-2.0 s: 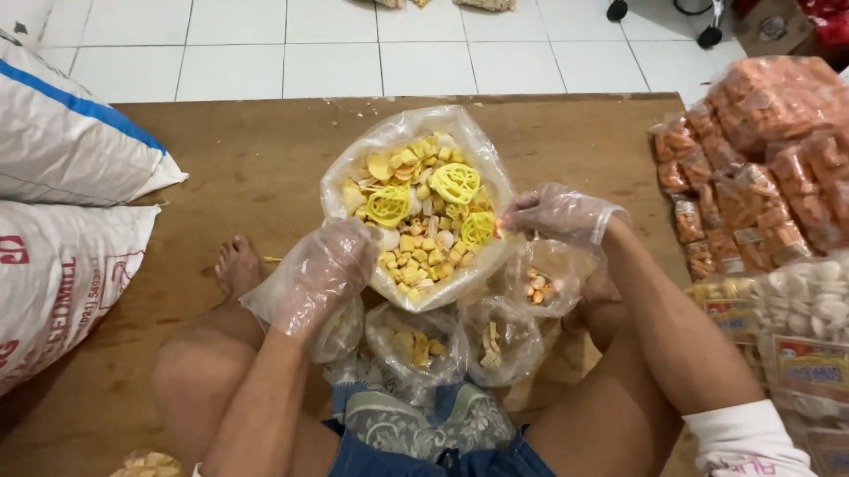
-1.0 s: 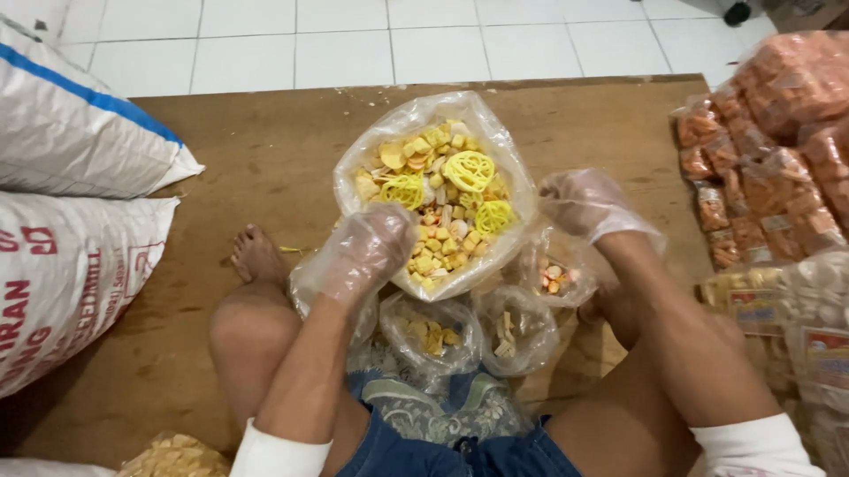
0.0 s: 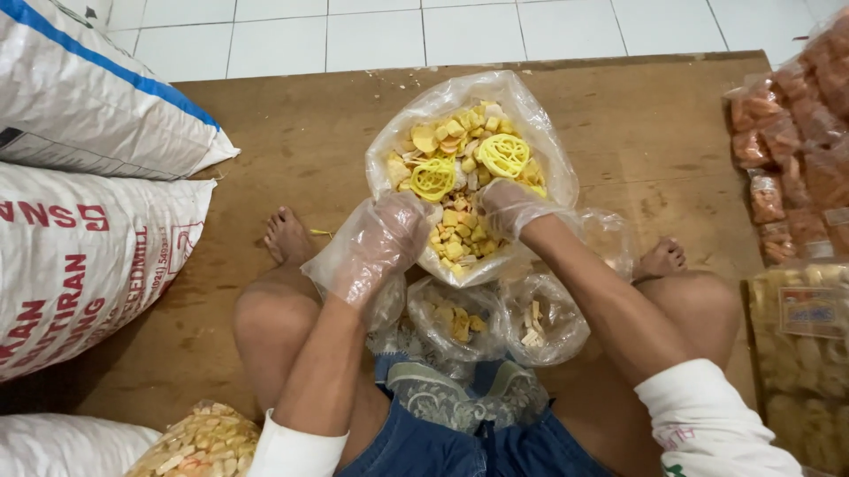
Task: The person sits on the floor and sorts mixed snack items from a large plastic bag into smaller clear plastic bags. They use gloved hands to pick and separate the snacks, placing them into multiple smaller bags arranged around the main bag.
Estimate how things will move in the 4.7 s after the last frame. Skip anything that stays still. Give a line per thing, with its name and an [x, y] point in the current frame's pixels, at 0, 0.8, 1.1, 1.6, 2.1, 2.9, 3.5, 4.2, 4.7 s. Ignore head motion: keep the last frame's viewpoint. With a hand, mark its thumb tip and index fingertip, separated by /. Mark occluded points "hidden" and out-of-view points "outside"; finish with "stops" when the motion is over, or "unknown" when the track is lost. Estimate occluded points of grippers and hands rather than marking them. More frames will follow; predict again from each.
small pale yellow snack piece: hidden hidden hidden hidden hidden hidden [438, 224] [394, 233] hidden
left hand: [404, 207]/[406, 209] [442, 229]/[442, 224] [460, 239]/[460, 243] [464, 234]/[464, 241] [456, 220]/[444, 202] [403, 250]/[382, 233] [450, 240]/[433, 214] [403, 250]/[377, 243] [402, 253]/[375, 244]
right hand: [483, 220]/[491, 214] [542, 256]/[529, 244] [534, 253]/[522, 240] [536, 254]/[524, 241] [496, 262]/[499, 259] [477, 248]/[476, 246] [448, 222]/[433, 214] [445, 206]/[442, 208] [468, 253]/[463, 243]

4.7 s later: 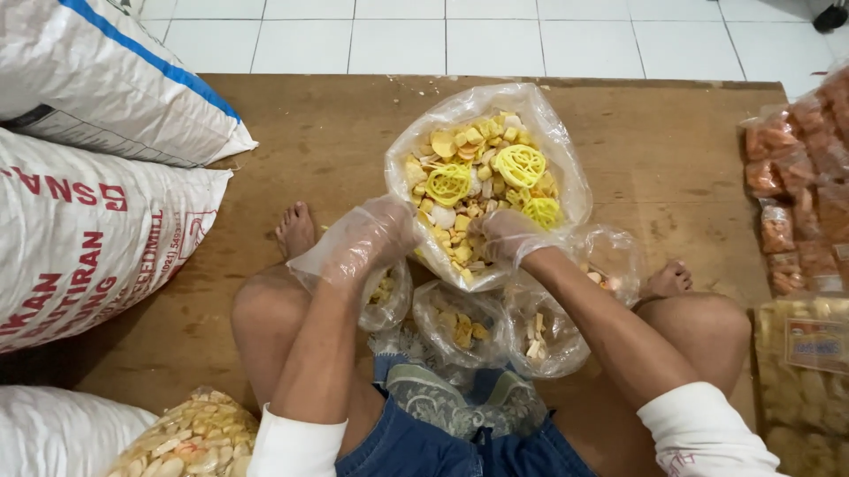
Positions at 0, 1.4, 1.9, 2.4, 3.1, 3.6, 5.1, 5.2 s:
left hand: [419, 246]/[393, 236] [435, 248]/[409, 236] [445, 248]/[417, 239] [469, 235]/[450, 229] [432, 229]/[398, 228] [397, 250]/[377, 258] [401, 237]/[404, 221] [390, 254]/[401, 216]
right hand: [481, 253]/[477, 243] [473, 226]/[479, 234] [495, 246]/[501, 247] [456, 211]/[472, 240] [479, 209]/[476, 209] [486, 224]/[488, 225] [517, 208]/[513, 202] [508, 233]/[515, 234]

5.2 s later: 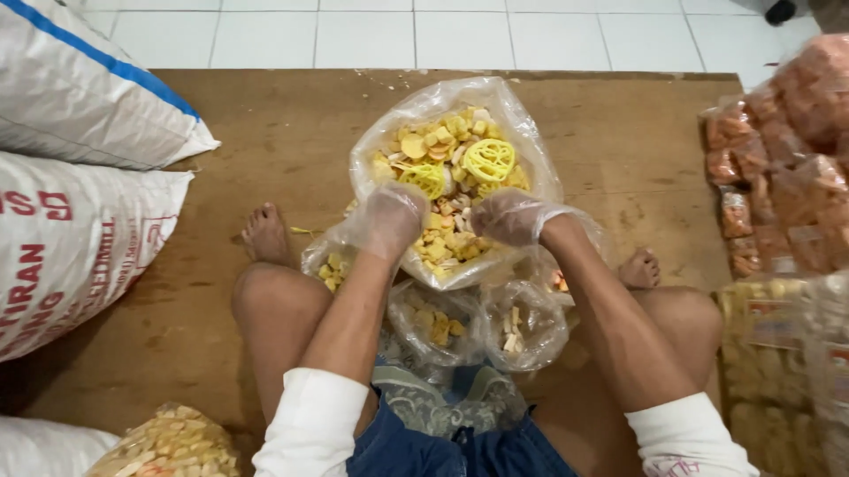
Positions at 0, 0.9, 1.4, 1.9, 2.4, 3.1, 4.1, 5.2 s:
left hand: [361, 256]/[371, 216] [400, 211]/[396, 205] [472, 214]/[463, 217] [470, 234]/[464, 236] [394, 256]/[377, 256] [404, 233]/[390, 240] [282, 300]/[293, 294] [421, 217]/[394, 213]
right hand: [480, 229]/[487, 230] [514, 252]/[501, 248] [529, 261]/[514, 253] [458, 244]/[450, 223] [473, 234]/[450, 218] [450, 236]/[451, 229] [436, 211]/[438, 211] [456, 202]/[483, 217]

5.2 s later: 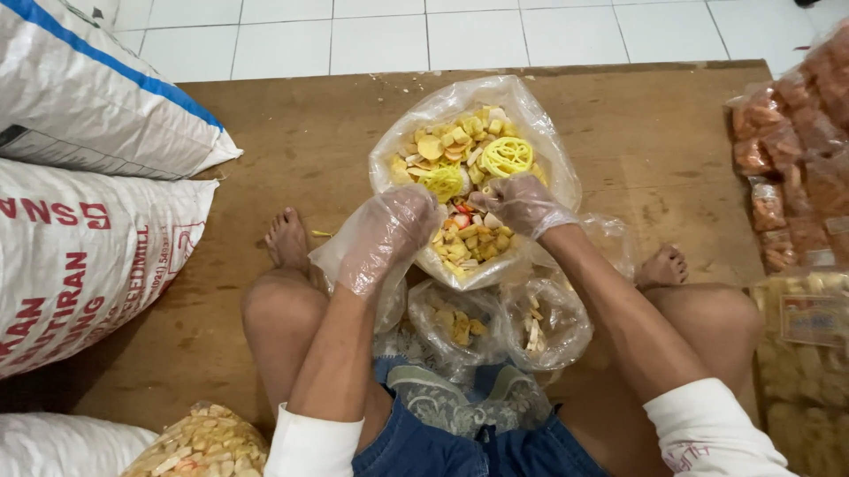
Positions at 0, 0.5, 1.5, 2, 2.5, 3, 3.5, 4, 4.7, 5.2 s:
left hand: [439, 217]/[412, 215] [441, 210]/[423, 215] [442, 226]/[432, 227] [446, 223]/[437, 232] [430, 202]/[417, 210] [427, 206]/[408, 197] [438, 232]/[405, 203] [443, 233]/[446, 230] [452, 234]/[449, 244] [503, 232]/[509, 234]
right hand: [473, 202]/[500, 216] [511, 195]/[529, 212] [549, 257]/[551, 259] [529, 290]/[515, 281] [489, 252]/[499, 251] [508, 237]/[511, 240] [522, 218]/[521, 220] [637, 224]/[628, 219] [572, 259]/[577, 246] [521, 246]/[519, 237]

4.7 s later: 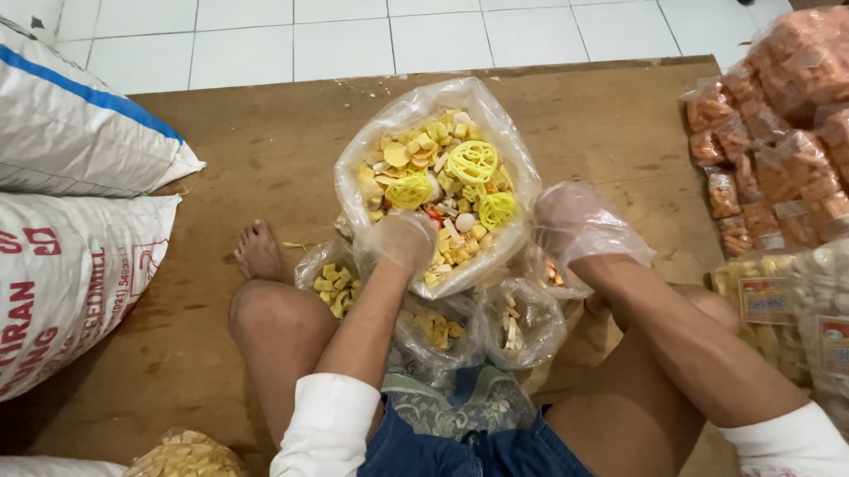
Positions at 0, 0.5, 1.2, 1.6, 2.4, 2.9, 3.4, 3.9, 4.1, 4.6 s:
small red and white snack piece: hidden hidden hidden hidden hidden [475, 215] [570, 241] hidden hidden hidden
left hand: [421, 237]/[419, 247] [468, 235]/[474, 236] [419, 229]/[421, 237] [430, 229]/[430, 240] [449, 210]/[450, 218] [473, 203]/[468, 211] [449, 196]/[441, 205] [457, 214]/[445, 231] [458, 214]/[452, 220] [459, 222]/[453, 225]
right hand: [535, 258]/[540, 244] [485, 248]/[483, 239] [569, 240]/[584, 237] [529, 261]/[550, 259] [489, 244]/[486, 229] [485, 235]/[492, 228] [578, 257]/[575, 246] [534, 277]/[540, 261] [523, 280]/[529, 268] [522, 264]/[526, 264]

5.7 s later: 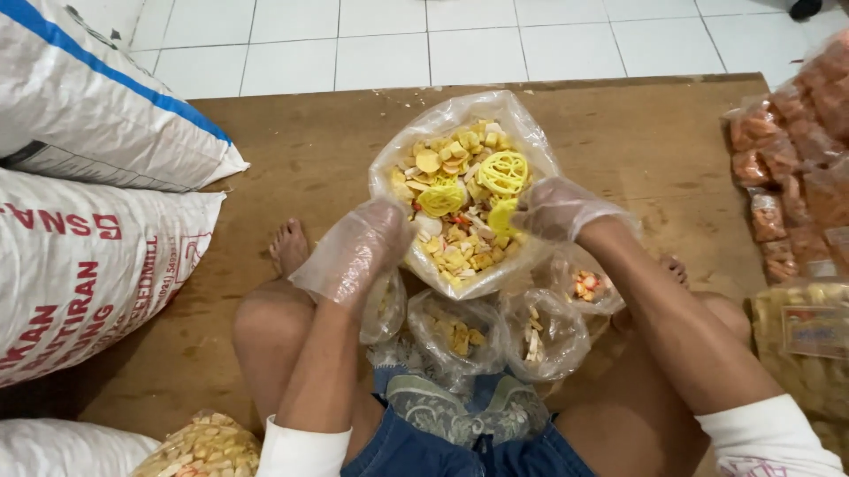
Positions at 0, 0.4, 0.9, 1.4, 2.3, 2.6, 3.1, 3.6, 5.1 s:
small yellow lattice cracker: [504, 217] [468, 229] [394, 243] [364, 294] [364, 294] hidden hidden hidden hidden
large yellow lattice cracker: [503, 172] [503, 172] [499, 173] [503, 155] [386, 244] [357, 297] hidden hidden hidden
yellow lattice cracker: [442, 197] [442, 197] [442, 197] [442, 197] [442, 197] [439, 199] [430, 204] [376, 248] [329, 277]
small yellow lattice fragment: hidden hidden hidden hidden hidden hidden [473, 231] [473, 231] [437, 218]
left hand: [444, 236]/[436, 226] [467, 246]/[458, 234] [390, 247]/[377, 252] [395, 237]/[383, 236] [404, 228]/[396, 215] [401, 224]/[394, 205] [430, 213]/[418, 207] [394, 237]/[384, 238] [442, 229]/[438, 228]
right hand: [512, 233]/[520, 230] [481, 248]/[474, 244] [506, 214]/[494, 181] [531, 204]/[497, 187] [471, 224]/[457, 209] [462, 215]/[450, 205] [472, 210]/[456, 195] [498, 224]/[481, 210] [455, 224]/[449, 219]

